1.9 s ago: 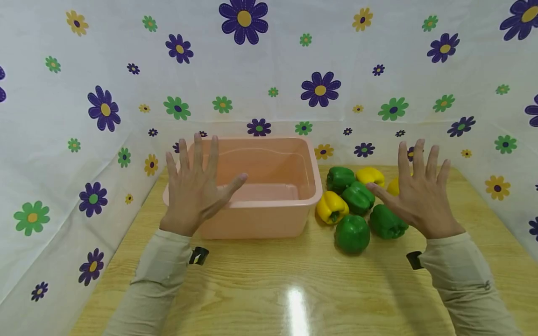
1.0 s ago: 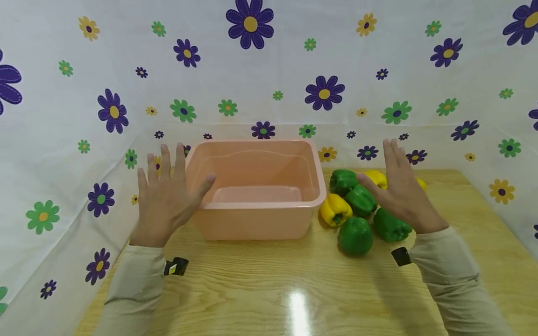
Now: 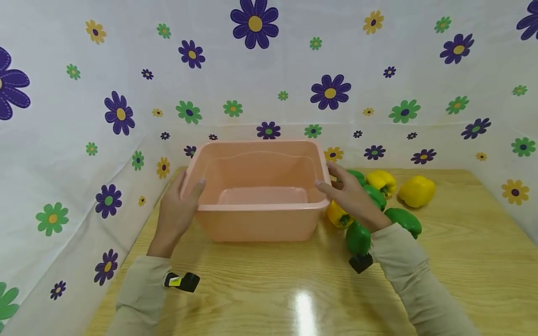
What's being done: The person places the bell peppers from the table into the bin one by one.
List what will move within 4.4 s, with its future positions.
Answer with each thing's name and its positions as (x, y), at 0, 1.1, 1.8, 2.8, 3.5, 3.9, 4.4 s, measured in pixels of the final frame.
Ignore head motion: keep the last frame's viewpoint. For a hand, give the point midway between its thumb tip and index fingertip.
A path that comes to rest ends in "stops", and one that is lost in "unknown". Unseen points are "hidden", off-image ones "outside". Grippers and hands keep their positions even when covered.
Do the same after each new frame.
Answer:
left hand: (194, 171) (204, 170) (225, 179) (223, 178) unknown

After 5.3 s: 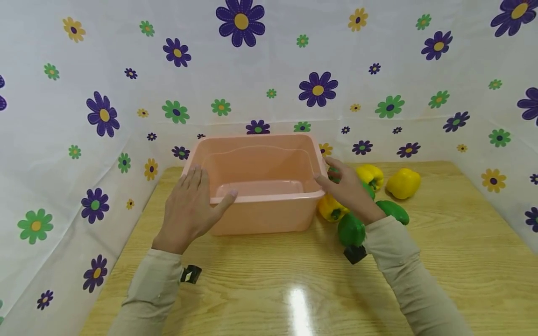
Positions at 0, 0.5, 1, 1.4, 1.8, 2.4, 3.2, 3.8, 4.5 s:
right hand: (309, 164) (354, 154) (376, 172) (379, 189) (376, 200) (372, 208) (371, 212) (373, 211) (375, 204)

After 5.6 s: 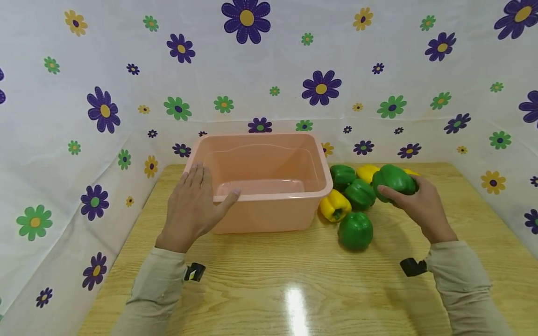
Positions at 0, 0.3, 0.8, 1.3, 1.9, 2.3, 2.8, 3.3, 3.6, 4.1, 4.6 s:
green bell pepper: (393, 183) (392, 177) (383, 170) (375, 162) (364, 157) (351, 152) (335, 150) (328, 151) stops
right hand: (373, 181) (372, 176) (364, 168) (357, 162) (346, 156) (334, 152) (321, 150) (314, 151) stops

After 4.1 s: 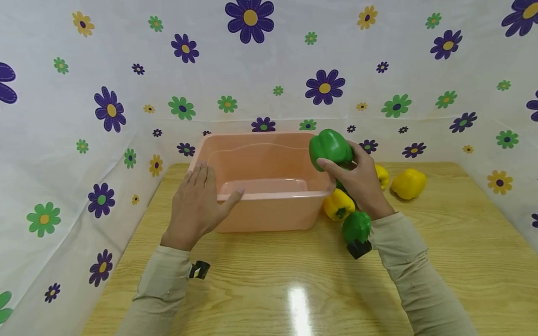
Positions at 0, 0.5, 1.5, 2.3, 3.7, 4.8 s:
green bell pepper: (330, 150) (329, 150) (325, 152) (319, 154) (262, 185) (262, 185)
right hand: (316, 150) (316, 151) (312, 153) (307, 159) (306, 164) (336, 152)

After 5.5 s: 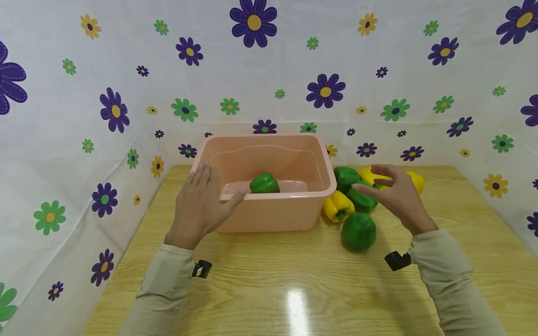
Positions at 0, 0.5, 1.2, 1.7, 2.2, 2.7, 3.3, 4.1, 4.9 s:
green bell pepper: (359, 231) (359, 231) (359, 231) (358, 231) (358, 230) (358, 230) (362, 226) (369, 191) (357, 160)
right hand: (350, 175) (348, 194) (341, 212) (340, 217) (339, 220) (338, 223) (341, 219) (348, 185) (340, 156)

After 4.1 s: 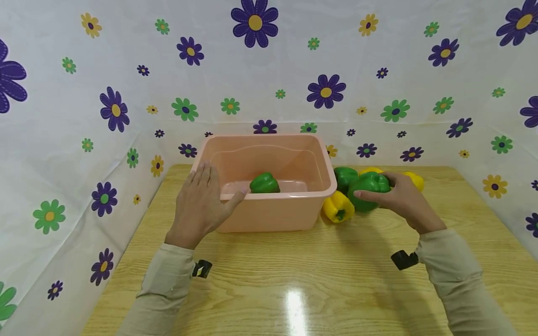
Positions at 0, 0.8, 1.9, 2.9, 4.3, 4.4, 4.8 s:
green bell pepper: (370, 191) (358, 160) (338, 145) (330, 150) (326, 152) stops
right hand: (349, 186) (340, 156) (322, 140) (315, 146) (310, 150) stops

